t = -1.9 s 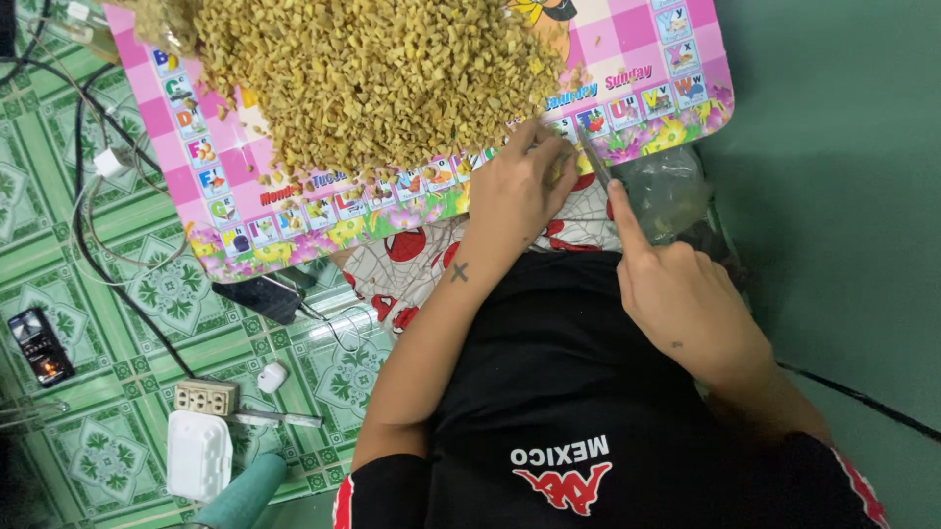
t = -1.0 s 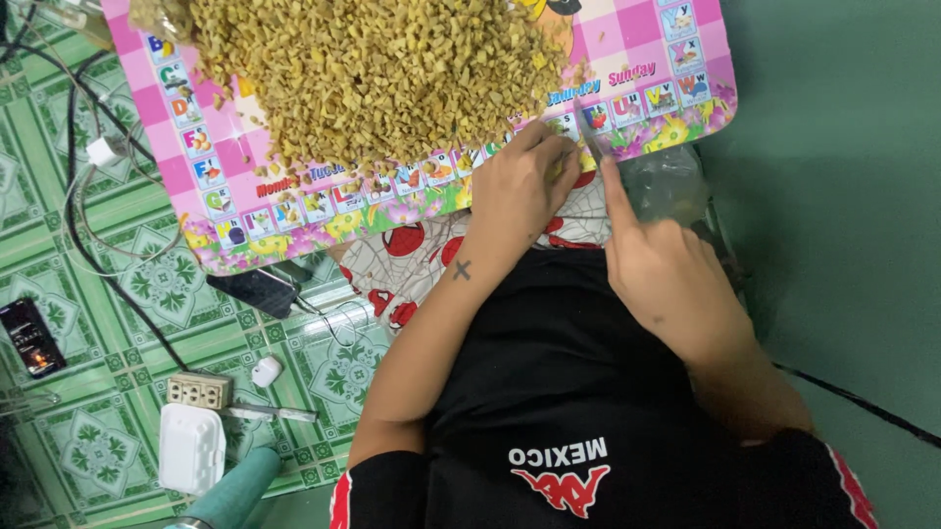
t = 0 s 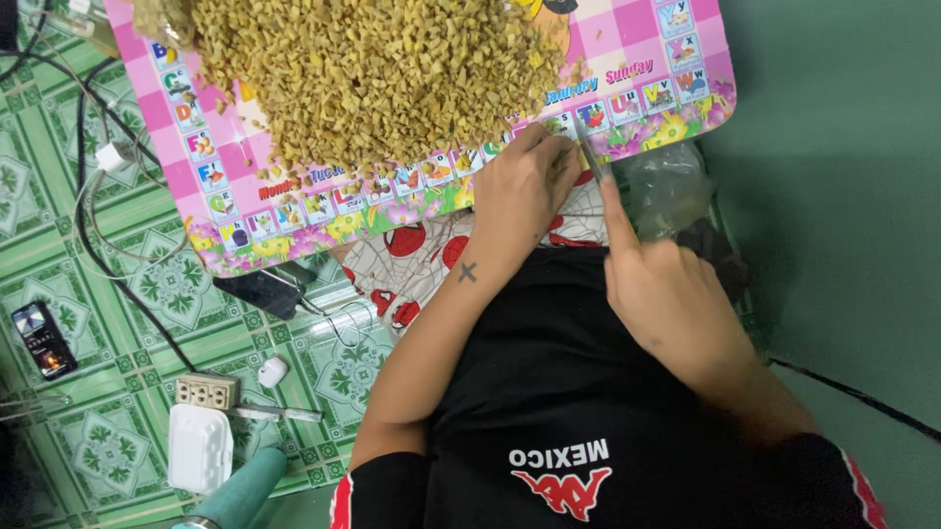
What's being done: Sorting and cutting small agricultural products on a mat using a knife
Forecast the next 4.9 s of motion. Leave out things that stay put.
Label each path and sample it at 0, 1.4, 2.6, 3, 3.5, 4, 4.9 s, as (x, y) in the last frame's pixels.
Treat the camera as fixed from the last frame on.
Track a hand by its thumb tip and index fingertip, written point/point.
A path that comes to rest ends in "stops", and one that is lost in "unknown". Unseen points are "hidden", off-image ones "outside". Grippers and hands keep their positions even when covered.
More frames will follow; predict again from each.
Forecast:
yellow-handled knife: (600, 170) (600, 181) (591, 152) (595, 169) (586, 147) (585, 151) (585, 159)
right hand: (621, 262)/(618, 176) (619, 276)/(619, 195) (607, 235)/(610, 158) (611, 257)/(611, 176) (601, 231)/(603, 151) (601, 232)/(604, 155) (599, 241)/(589, 161)

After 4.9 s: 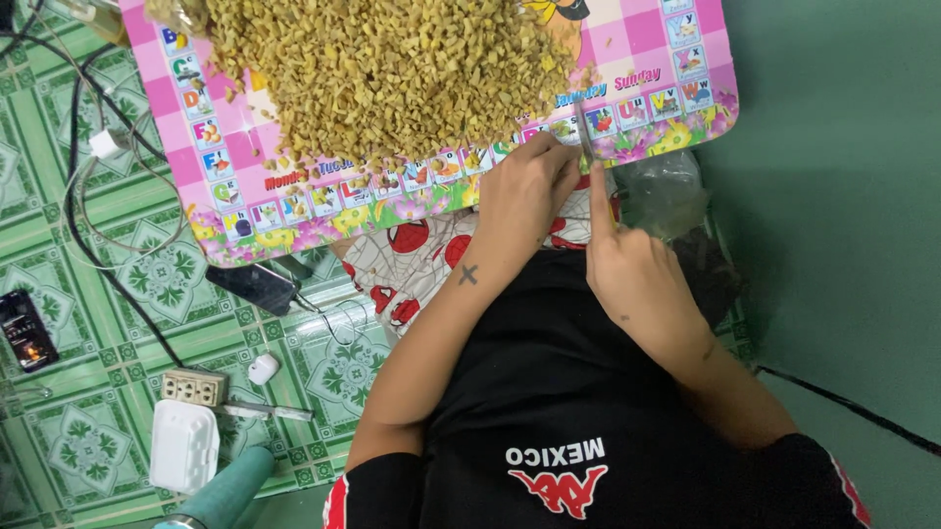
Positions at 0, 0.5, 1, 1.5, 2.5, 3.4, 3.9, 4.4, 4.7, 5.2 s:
yellow-handled knife: (591, 163) (588, 154) (588, 164) (597, 159) (629, 162) (581, 186) (592, 182) (617, 191) (611, 189) (608, 187)
small yellowish produce piece: hidden hidden hidden hidden hidden hidden hidden hidden (543, 155) (562, 171)
left hand: (567, 166)/(576, 162) (572, 169)/(577, 163) (567, 169)/(572, 163) (564, 167)/(562, 159) (547, 157)/(550, 138) (323, 108)/(313, 100) (329, 102)/(319, 98) (566, 178)/(565, 162) (573, 168)/(576, 154) (575, 172)/(569, 167)
right hand: (602, 243)/(595, 166) (599, 238)/(594, 157) (601, 246)/(594, 169) (609, 216)/(604, 147) (641, 219)/(646, 151) (596, 237)/(588, 175) (604, 237)/(597, 173) (640, 255)/(634, 185) (634, 263)/(631, 186) (634, 267)/(632, 189)

